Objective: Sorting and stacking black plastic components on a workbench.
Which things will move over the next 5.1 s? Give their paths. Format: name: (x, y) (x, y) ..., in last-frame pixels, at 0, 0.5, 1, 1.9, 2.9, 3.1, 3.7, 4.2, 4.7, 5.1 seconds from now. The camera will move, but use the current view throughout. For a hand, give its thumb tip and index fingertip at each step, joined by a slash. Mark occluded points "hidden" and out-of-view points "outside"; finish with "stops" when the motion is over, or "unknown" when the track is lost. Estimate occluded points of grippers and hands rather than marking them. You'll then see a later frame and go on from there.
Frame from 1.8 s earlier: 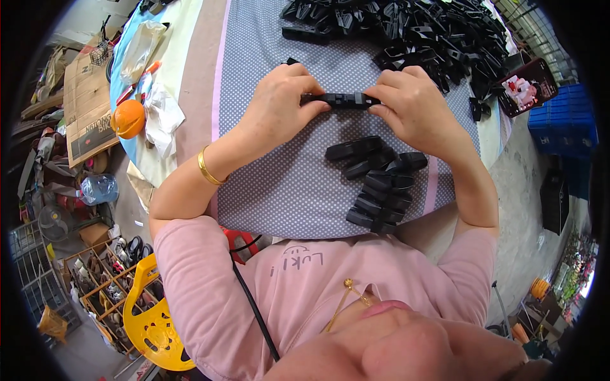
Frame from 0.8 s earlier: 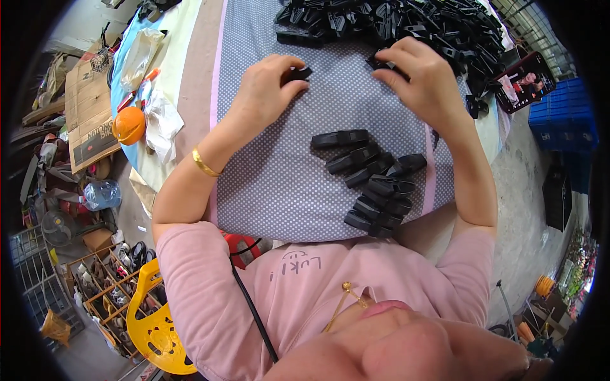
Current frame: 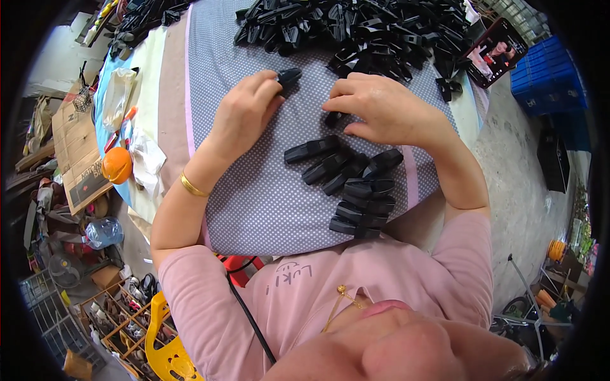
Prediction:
black plastic clip: (286, 80) (287, 99) (297, 111) (300, 107) (324, 146) stops
black plastic clip: hidden hidden hidden hidden (270, 55) (277, 84) (306, 109) (310, 110) (305, 111) (321, 124)
black plastic clip half: (335, 117) (331, 101) (335, 86) (321, 98) hidden hidden hidden hidden hidden hidden
black plastic clip half: hidden hidden hidden hidden (342, 74) (349, 82) (307, 95) (323, 90) (313, 112) hidden
left hand: (278, 98)/(274, 89) (266, 97)/(293, 74) (307, 125)/(301, 104) (289, 114)/(287, 100) (250, 51)/(251, 54) (260, 77)/(258, 76) (294, 121)/(294, 102) (295, 120)/(293, 103) (294, 121)/(290, 107) (302, 134)/(301, 120)
right hand: (346, 131)/(328, 107) (335, 108)/(320, 91) (332, 95)/(329, 76) (326, 104)/(317, 87) (341, 91)/(340, 63) (349, 96)/(348, 74) (310, 98)/(303, 85) (326, 100)/(321, 83) (325, 115)/(321, 104) (328, 88)/(325, 66)

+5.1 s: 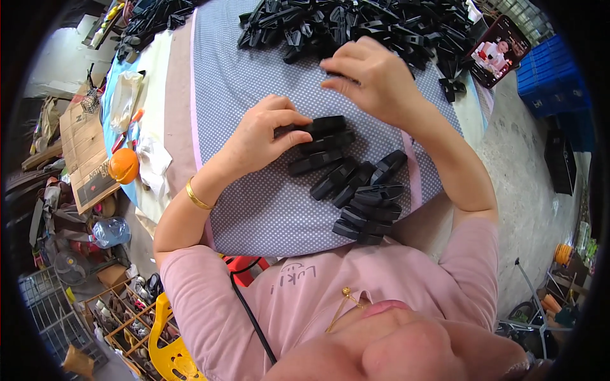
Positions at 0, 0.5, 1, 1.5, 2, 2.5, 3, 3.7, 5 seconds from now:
black plastic clip: hidden (287, 38) (289, 104) (304, 104) (302, 104) (308, 106) (331, 159) stops
black plastic clip: hidden hidden (300, 50) (300, 50) (300, 50) (300, 50) (300, 50) (305, 62) (307, 102)
black plastic clip half: hidden (331, 67) (324, 87) (327, 85) (320, 101) (321, 103) hidden hidden hidden
black plastic clip half: hidden hidden (312, 77) (312, 77) (312, 77) (312, 77) (311, 81) (319, 92) (340, 74)
left hand: (304, 136)/(303, 122) (299, 45)/(285, 26) (274, 107)/(275, 95) (294, 112)/(298, 98) (293, 111)/(292, 99) (299, 112)/(294, 102) (298, 82)/(297, 58) (289, 73)/(285, 60) (290, 106)/(287, 94)
right hand: (329, 90)/(325, 68) (331, 76)/(333, 64) (325, 99)/(329, 88) (338, 92)/(322, 72) (330, 104)/(324, 89) (331, 104)/(326, 90) (324, 84)/(308, 68) (326, 99)/(317, 84) (343, 79)/(336, 61)

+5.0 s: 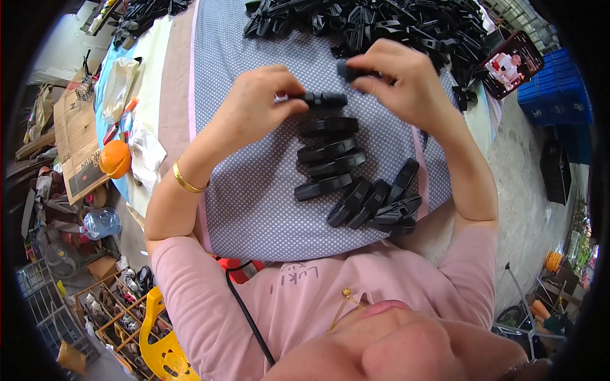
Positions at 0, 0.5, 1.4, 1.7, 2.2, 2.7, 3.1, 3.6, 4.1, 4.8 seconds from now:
black plastic clip: (319, 100) (322, 108) (347, 149) stops
black plastic clip: hidden hidden (315, 90) (312, 100) (318, 103) (322, 105) (318, 104) (318, 105) (319, 104) (322, 108)
black plastic clip half: (356, 72) (334, 105) hidden hidden hidden hidden hidden hidden hidden hidden
black plastic clip half: hidden hidden (352, 87) (347, 76) (338, 72) (350, 98) (342, 100) (336, 102) (342, 99) (334, 104)
left hand: (299, 102)/(296, 89) (306, 114)/(304, 105) (307, 96)/(310, 74) (305, 107)/(306, 91) (313, 114)/(306, 97) (308, 112)/(305, 97) (314, 111)/(308, 97) (312, 113)/(303, 101) (313, 113)/(302, 103) (315, 116)/(307, 104)
right hand: (359, 78)/(354, 58) (338, 112)/(332, 97) (327, 96)/(324, 72) (347, 85)/(349, 69) (338, 88)/(333, 70) (353, 104)/(343, 88) (352, 106)/(344, 91) (343, 112)/(339, 96) (356, 105)/(345, 87) (345, 110)/(332, 95)

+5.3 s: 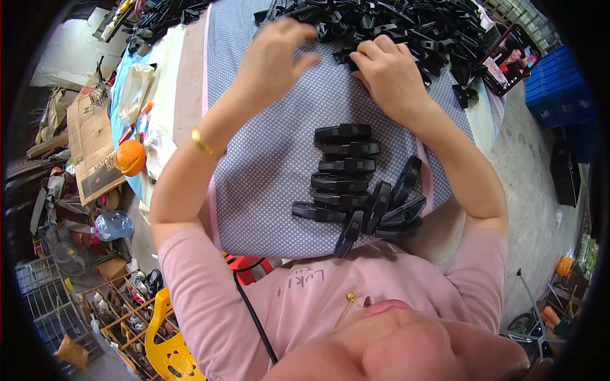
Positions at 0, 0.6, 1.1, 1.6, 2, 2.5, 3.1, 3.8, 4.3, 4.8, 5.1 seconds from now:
black plastic clip: hidden (324, 76) (311, 87) (327, 93) (347, 115) (338, 125) stops
black plastic clip: hidden hidden hidden hidden hidden (285, 19) (294, 59) (312, 98) (333, 107) stops
black plastic clip half: (349, 59) (347, 71) (351, 79) (348, 89) hidden hidden hidden hidden hidden hidden hidden
black plastic clip half: hidden hidden hidden hidden hidden (342, 68) (346, 80) (351, 96) (348, 80) (355, 96) (357, 98)
left hand: (319, 61)/(315, 45) (327, 80)/(319, 62) (303, 99)/(300, 83) (318, 104)/(314, 90) (320, 107)/(318, 93) (297, 13)/(282, 1) (297, 61)/(294, 55) (326, 98)/(313, 80) (317, 112)/(323, 86) (319, 113)/(315, 102) (318, 113)/(316, 102)
right hand: (358, 72)/(355, 54) (352, 85)/(340, 67) (355, 87)/(348, 72) (349, 97)/(344, 81) (344, 89)/(339, 71) (350, 74)/(344, 67) (343, 112)/(328, 107) (351, 103)/(347, 86) (351, 86)/(350, 71) (359, 103)/(357, 89) (361, 103)/(360, 89)

